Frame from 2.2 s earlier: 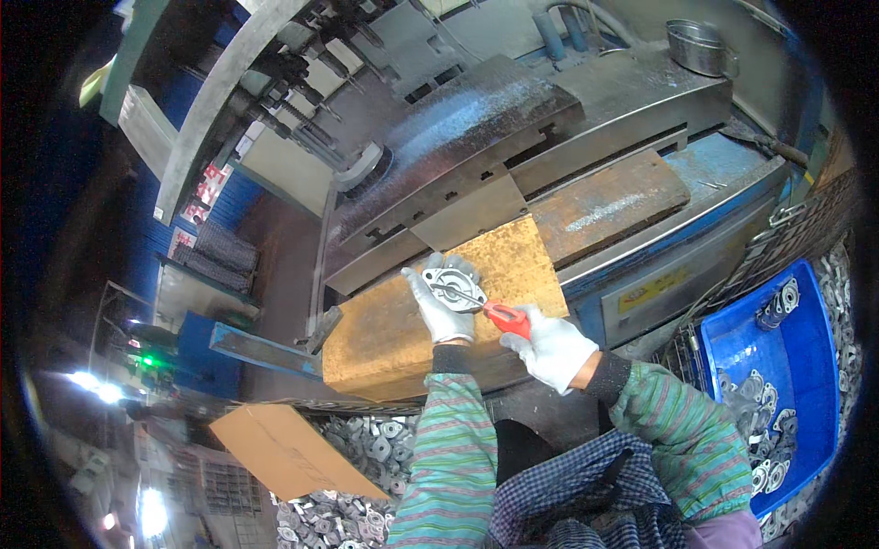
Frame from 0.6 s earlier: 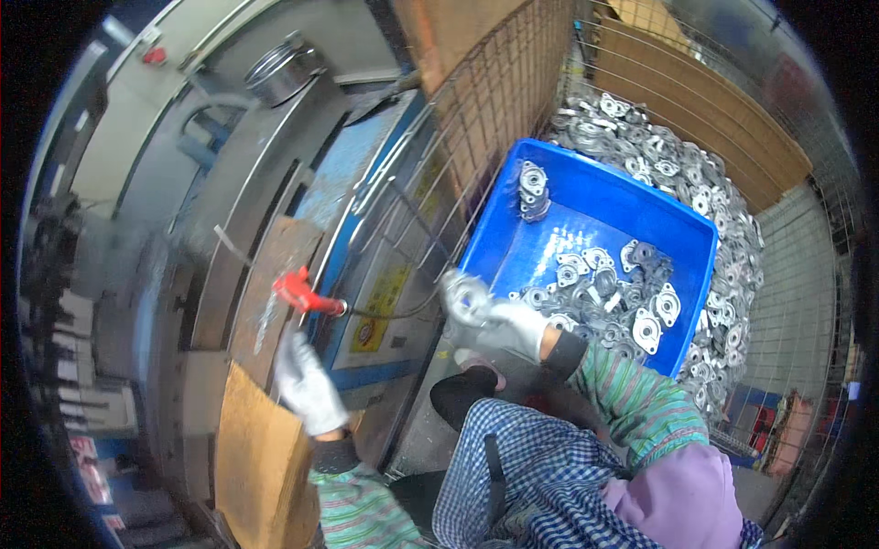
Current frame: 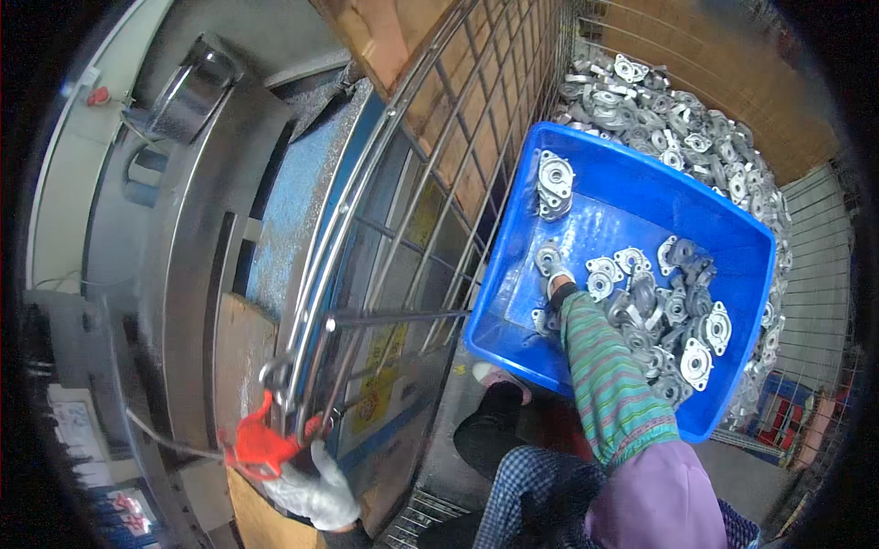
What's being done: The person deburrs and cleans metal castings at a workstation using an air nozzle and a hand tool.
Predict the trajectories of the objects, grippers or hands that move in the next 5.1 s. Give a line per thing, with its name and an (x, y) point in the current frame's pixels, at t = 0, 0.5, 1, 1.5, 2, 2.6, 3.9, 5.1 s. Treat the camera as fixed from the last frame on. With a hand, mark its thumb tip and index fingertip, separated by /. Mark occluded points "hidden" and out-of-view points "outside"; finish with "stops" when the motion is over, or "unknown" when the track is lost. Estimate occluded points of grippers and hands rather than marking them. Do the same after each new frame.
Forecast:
red air blow gun: (261, 443) (261, 443) (261, 443) (274, 377) (242, 367) (281, 251) (175, 548) (252, 202)
oval metal flange casting: (549, 259) (515, 249) (496, 304) hidden hidden hidden hidden hidden
left hand: (314, 443)/(270, 446) (302, 464)/(275, 478) (313, 448)/(266, 441) outside outside outside outside outside
right hand: (545, 257)/(542, 267) (505, 259)/(510, 255) (446, 396)/(433, 374) (284, 370)/(270, 323) (250, 376)/(236, 329) (277, 283)/(273, 245) outside/(185, 536) (218, 292)/(211, 249)

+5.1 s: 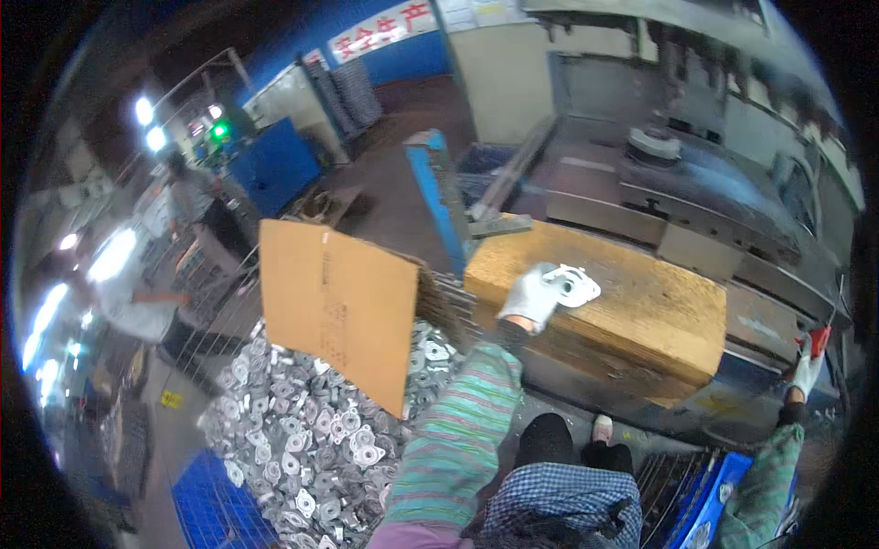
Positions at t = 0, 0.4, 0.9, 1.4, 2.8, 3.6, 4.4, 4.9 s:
red air blow gun: (819, 340) (799, 371) stops
oval metal flange casting: (571, 285) (566, 283) (564, 287) (562, 284) (632, 155) (654, 145) (672, 148) (672, 148)
oval metal flange casting: (655, 141) (655, 141) (655, 141) (655, 141) (692, 309) stops
left hand: (558, 282)/(550, 272) (566, 300)/(562, 285) (564, 309)/(560, 302) (558, 299)/(565, 285) (614, 171)/(610, 165) (634, 136)/(636, 133) (626, 153)/(618, 135) (668, 280)/(679, 261)
right hand: (809, 334)/(817, 326) (792, 367)/(804, 363) unknown

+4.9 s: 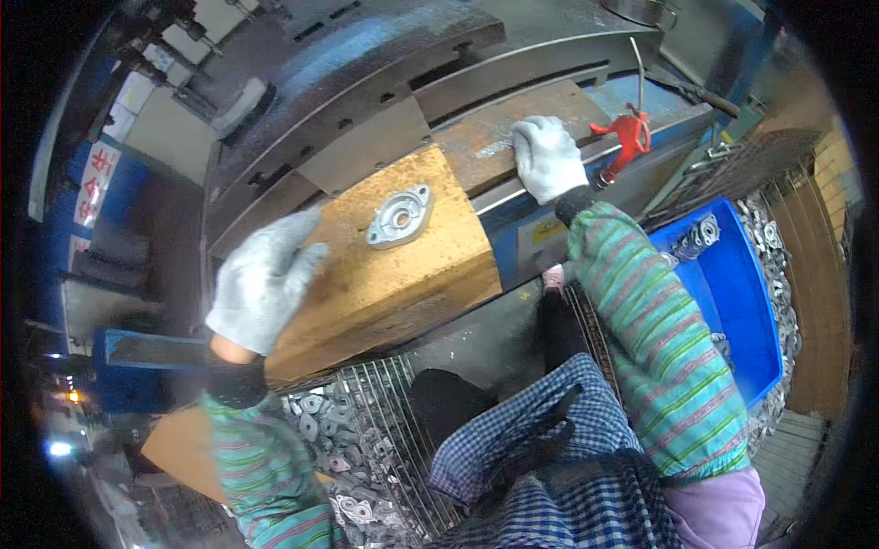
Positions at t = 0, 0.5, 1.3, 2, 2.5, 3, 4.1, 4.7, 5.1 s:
oval metal flange casting: (398, 217) (403, 216) (417, 201) (415, 201) (413, 203) (416, 204) (337, 238) (316, 226) (330, 241)
left hand: (312, 251)/(308, 218) (388, 232)/(378, 200) (440, 233)/(419, 190) (430, 230)/(414, 191) (433, 229)/(415, 190) (433, 233)/(415, 187) (341, 258)/(311, 225) (338, 233)/(309, 208) (339, 248)/(315, 220)
right hand: (519, 139)/(518, 132) (524, 141)/(523, 134) (526, 137)/(524, 128) (522, 137)/(522, 132) (522, 136)/(523, 133) (522, 136)/(524, 133) (524, 140)/(524, 137) (544, 158)/(541, 141) (624, 167)/(657, 153)

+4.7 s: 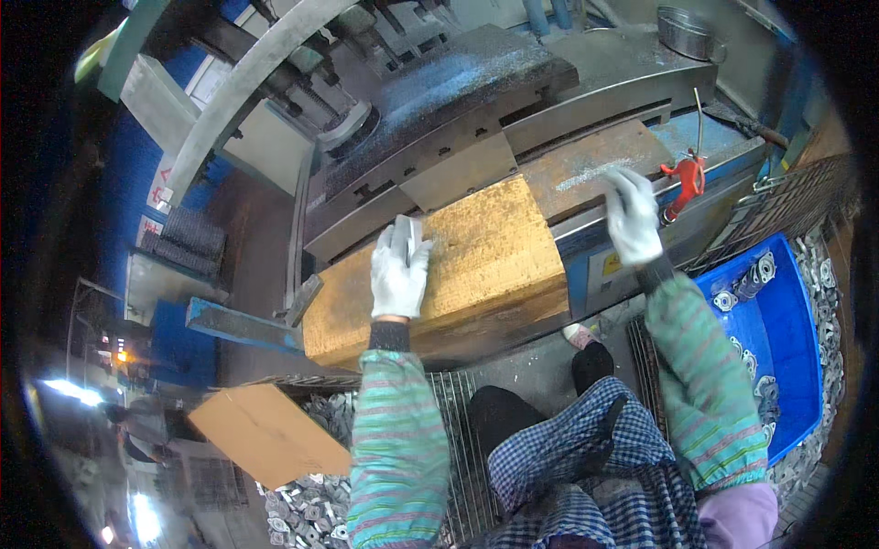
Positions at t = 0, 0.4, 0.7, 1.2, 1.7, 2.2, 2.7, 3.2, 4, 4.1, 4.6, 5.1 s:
red air blow gun: (688, 176) (688, 176) (697, 164) (548, 283) (442, 335) (432, 335) (419, 322) (387, 332) (382, 337) (381, 331) (378, 324) (444, 314)
oval metal flange casting: (408, 236) (419, 251) (362, 282) (350, 307) (355, 305) stops
left hand: (428, 245)/(402, 219) (428, 259)/(406, 231) (353, 271)/(339, 253) (304, 315)/(329, 290) (311, 316)/(333, 288) stops
right hand: (615, 191)/(612, 175) (686, 201)/(716, 187) (676, 166)/(686, 150) (545, 300)/(549, 274) (444, 348)/(458, 331) (434, 349)/(450, 332) (421, 337)/(437, 321) (388, 352)/(407, 326) (387, 351)/(404, 332) (385, 348)/(401, 329) (384, 342)/(400, 321) (444, 329)/(450, 307)

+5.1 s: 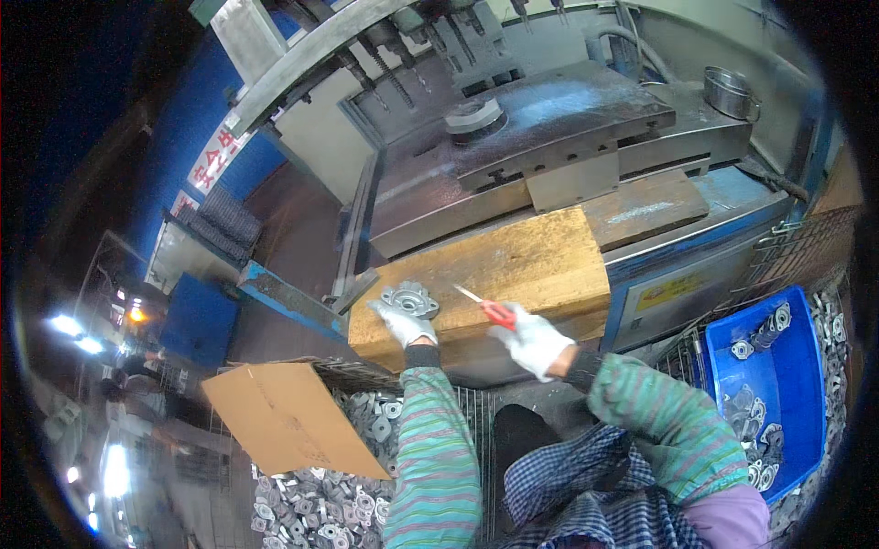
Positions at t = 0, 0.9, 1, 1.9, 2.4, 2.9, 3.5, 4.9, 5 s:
red air blow gun: (499, 316) (675, 256) (628, 299) (536, 310) (528, 300) (502, 292) (531, 303) (536, 313) (536, 312)
oval metal flange casting: (409, 301) (469, 255) (445, 252) (454, 272) stops
left hand: (368, 301)/(390, 284) (483, 253)/(470, 241) (459, 240)/(451, 231) (410, 261)/(440, 251) (413, 261)/(440, 250) (411, 266)/(441, 255) stops
right hand: (495, 330)/(502, 313) (663, 270)/(669, 247) (622, 311)/(626, 286) (533, 323)/(546, 314) (524, 315)/(537, 304) (499, 307)/(512, 295) (525, 317)/(536, 303) (533, 324)/(546, 312) (533, 323)/(545, 311)

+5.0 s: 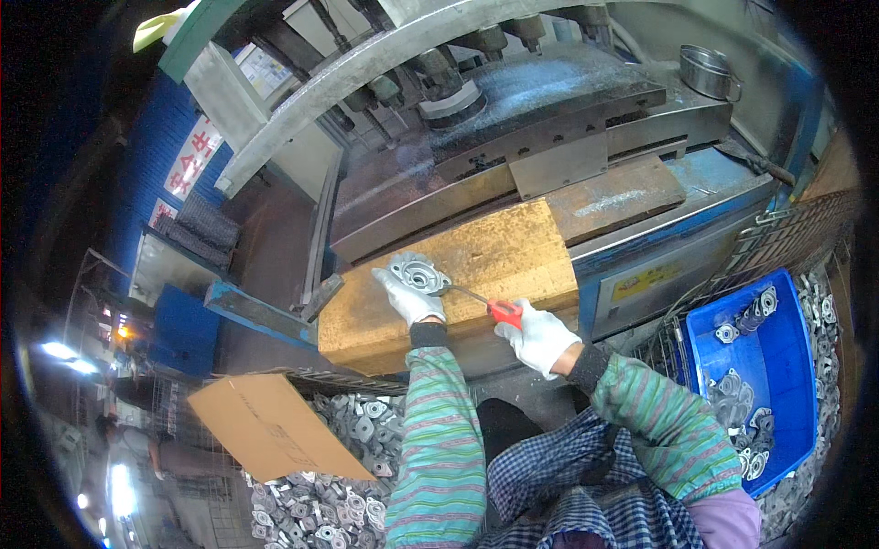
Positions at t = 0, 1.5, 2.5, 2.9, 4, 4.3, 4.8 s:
red air blow gun: (505, 313) (702, 204) stops
small dark-handled brush: hidden (731, 64) (634, 14) (584, 31) (467, 106) (457, 116) (452, 115)
left hand: (373, 273)/(401, 253) (361, 289)/(381, 266) (369, 285)/(396, 271) (372, 283)/(397, 271) (376, 283)/(403, 268) stops
right hand: (501, 325)/(515, 311) (738, 86)/(745, 74) (666, 15)/(665, 19) (608, 29)/(603, 32) (494, 112)/(498, 109) (478, 127)/(477, 122) (465, 122)/(477, 118)

